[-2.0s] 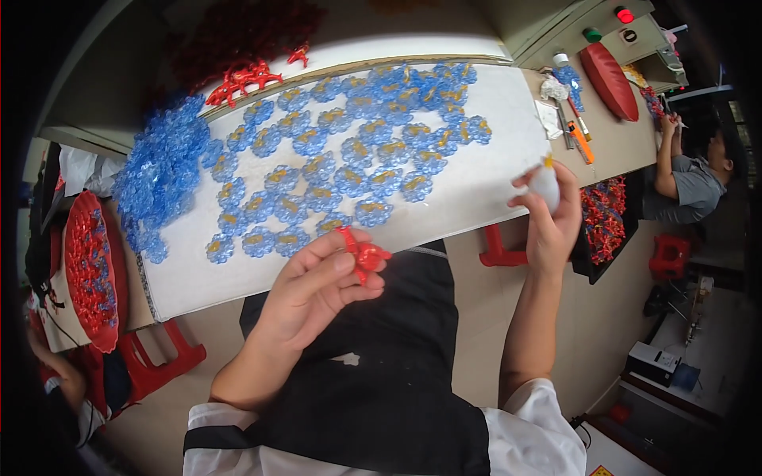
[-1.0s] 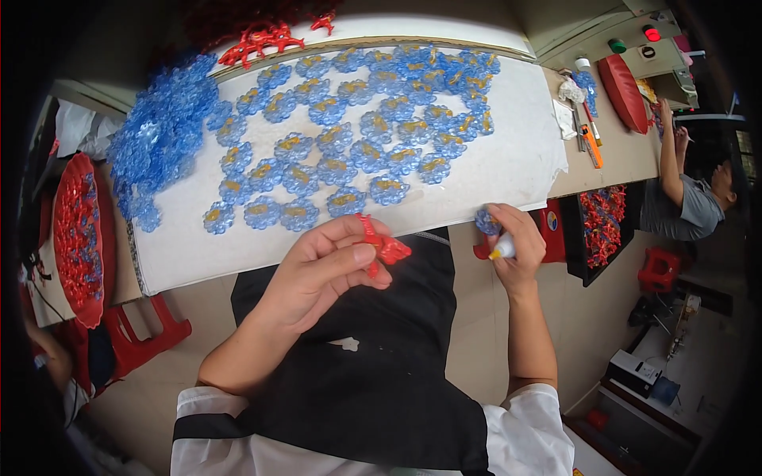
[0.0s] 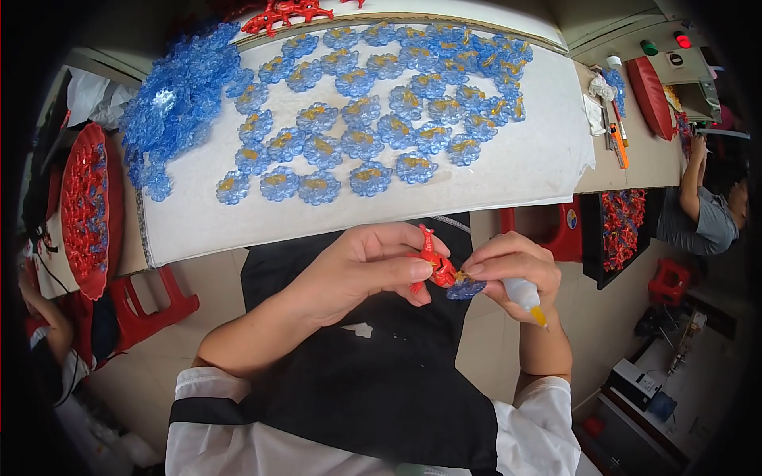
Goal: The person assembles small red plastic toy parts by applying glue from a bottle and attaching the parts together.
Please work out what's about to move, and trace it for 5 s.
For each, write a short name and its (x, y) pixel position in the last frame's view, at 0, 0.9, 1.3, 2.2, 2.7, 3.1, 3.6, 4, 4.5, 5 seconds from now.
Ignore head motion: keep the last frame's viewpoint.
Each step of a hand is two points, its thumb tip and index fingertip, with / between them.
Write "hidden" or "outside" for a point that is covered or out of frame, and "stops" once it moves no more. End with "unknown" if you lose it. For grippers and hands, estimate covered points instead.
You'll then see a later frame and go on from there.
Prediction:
white glue bottle with yellow nozzle: (523, 294) (514, 298) (511, 293) (507, 301) (507, 300) (509, 297) (501, 307) (425, 315) (298, 381) (315, 360)
red plastic toy animal: (437, 267) (439, 264) (436, 255) (436, 257) (435, 257) (435, 256) (433, 250) (358, 248) (226, 306) (75, 231)
blue flower-shaped plastic base: (466, 288) (457, 294) (454, 288) (449, 290) (447, 290) (451, 289) (449, 288) (377, 297) (229, 370) (88, 241)
left hand: (427, 265)/(444, 252) (439, 263)/(447, 260) (444, 278)/(451, 255) (439, 286)/(447, 263) (439, 285)/(448, 264) (441, 281)/(449, 259) (428, 285)/(439, 253) (362, 276)/(373, 238) (234, 336)/(248, 303) (80, 239)/(73, 221)
right hand: (470, 287)/(473, 270) (474, 291)/(463, 280) (469, 286)/(463, 271) (466, 288)/(457, 275) (466, 287)/(456, 276) (464, 287)/(458, 273) (455, 287)/(451, 271) (413, 308)/(412, 302) (275, 344)/(232, 344) (289, 340)/(268, 326)

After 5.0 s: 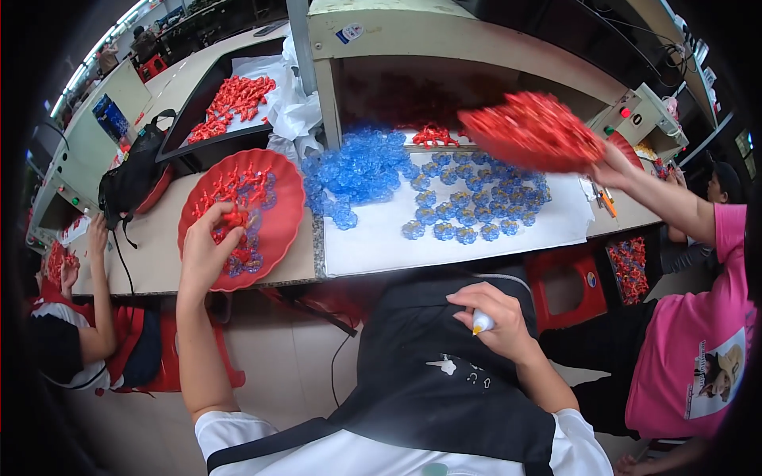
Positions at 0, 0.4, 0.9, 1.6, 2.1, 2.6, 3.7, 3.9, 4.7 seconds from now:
white glue bottle with yellow nozzle: (482, 320) (473, 320) (473, 320) (462, 316) (460, 312) hidden (490, 297) (525, 293) (544, 288)
red plastic toy animal: (235, 219) (255, 215) hidden hidden hidden hidden hidden hidden hidden
blue flower-shaped plastic base: (240, 237) (267, 224) hidden hidden hidden hidden hidden hidden hidden
left hand: (238, 229)/(236, 210) (256, 228)/(255, 208) (345, 236)/(329, 193) (430, 155)/(435, 148) (429, 157)/(433, 145) (423, 149)/(426, 134) (400, 94)/(391, 80) (399, 87)/(390, 73) (434, 150)/(441, 143)
right hand: (458, 317)/(454, 298) (450, 318)/(447, 301) (454, 317)/(450, 297) (444, 316)/(440, 298) (443, 311)/(437, 292) unknown

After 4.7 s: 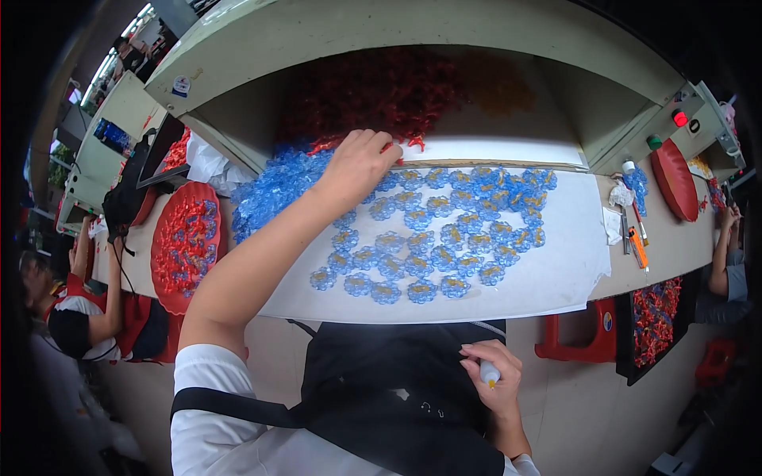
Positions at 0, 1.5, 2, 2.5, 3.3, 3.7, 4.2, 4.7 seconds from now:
white glue bottle with yellow nozzle: (489, 372) (508, 363) (490, 371) (486, 373) stops
pair of red plastic toy animals: (387, 151) (400, 197) stops
left hand: (384, 164)/(394, 154) (425, 310)/(435, 292) (427, 319)/(433, 298) unknown
right hand: (461, 361)/(467, 348) (483, 387)/(529, 355) (457, 391)/(505, 367) (454, 393)/(499, 369) (453, 396)/(499, 372) (451, 396)/(495, 371) stops

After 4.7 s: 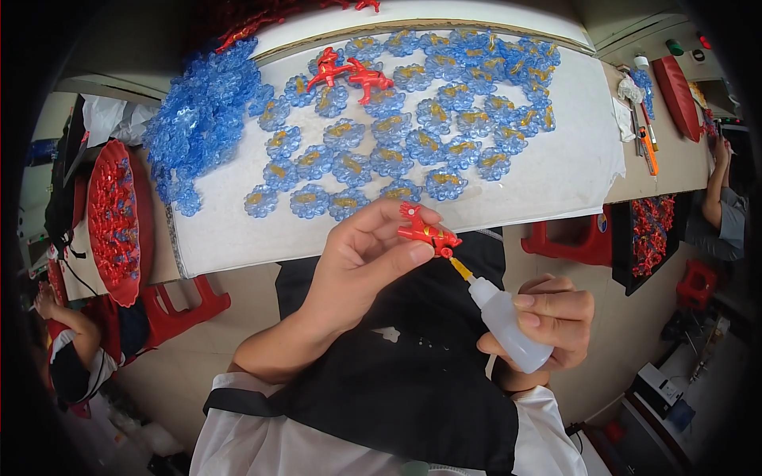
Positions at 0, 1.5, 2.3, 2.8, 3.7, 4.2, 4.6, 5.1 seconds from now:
white glue bottle with yellow nozzle: (508, 322) hidden (609, 200) (569, 68) (636, 148) (565, 314) (551, 305) (549, 307)
red plastic toy animal: (429, 233) (435, 238) (379, 194) (409, 190) (391, 231) (454, 284) (460, 287) (462, 285)
blue flower-shaped plastic base: hidden hidden hidden (551, 66) (600, 131) (502, 317) (490, 313) (492, 310)
left hand: (426, 248)/(430, 215) (423, 241)/(436, 219) (360, 201)/(379, 176) (406, 204)/(417, 185) (383, 240)/(402, 221) (444, 285)/(461, 268) (452, 288)/(465, 274) (456, 289)/(467, 274)

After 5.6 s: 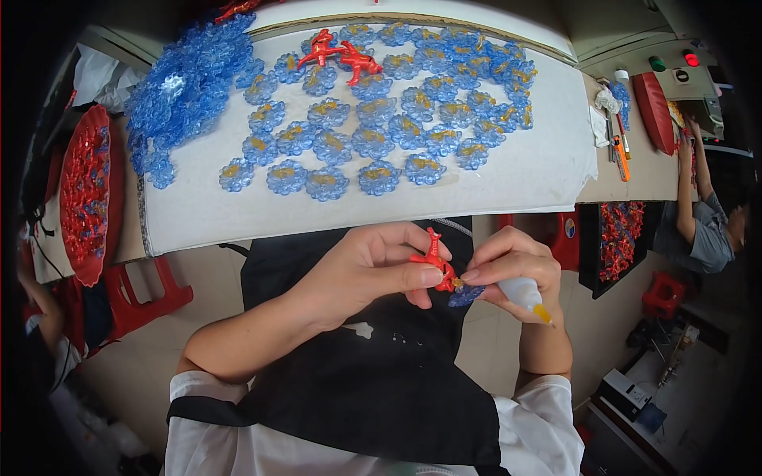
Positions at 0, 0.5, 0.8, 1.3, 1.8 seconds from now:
white glue bottle with yellow nozzle: (522, 293) (518, 309) (519, 295) (511, 294) (531, 291)
red plastic toy animal: (437, 267) (440, 272) (443, 255) (440, 247) (465, 247)
blue flower-shaped plastic base: (466, 294) (461, 306) (465, 290) (459, 284) (477, 282)
left hand: (436, 271)/(442, 260) (440, 273)/(447, 268) (447, 269)/(453, 254) (445, 274)/(454, 248) (463, 275)/(473, 248)
right hand: (467, 300)/(470, 278) (471, 310)/(466, 290) (471, 294)/(465, 275) (470, 284)/(463, 264) (476, 282)/(480, 267)

